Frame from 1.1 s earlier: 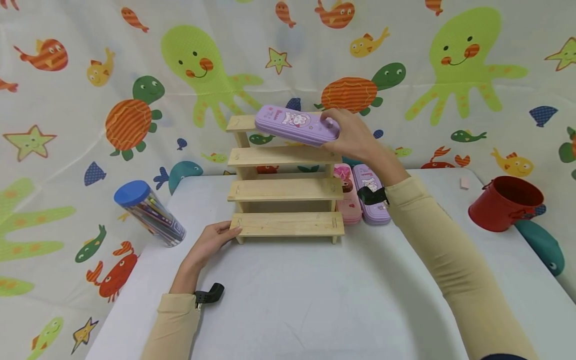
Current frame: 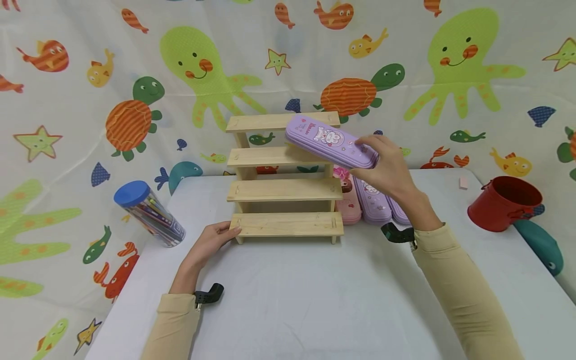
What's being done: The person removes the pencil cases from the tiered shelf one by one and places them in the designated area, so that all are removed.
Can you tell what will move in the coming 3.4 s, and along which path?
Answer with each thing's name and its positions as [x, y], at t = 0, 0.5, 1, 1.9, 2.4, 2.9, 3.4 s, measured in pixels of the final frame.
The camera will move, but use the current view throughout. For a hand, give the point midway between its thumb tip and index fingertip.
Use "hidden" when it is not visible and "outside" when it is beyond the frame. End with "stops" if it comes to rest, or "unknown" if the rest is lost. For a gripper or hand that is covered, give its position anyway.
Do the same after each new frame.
purple cartoon pencil case: [330, 141] [350, 157] [373, 158] [422, 170] [429, 177] [429, 185] [427, 189]
right hand: [349, 156] [368, 173] [393, 175] [437, 182] [444, 189] [439, 196] [433, 207]

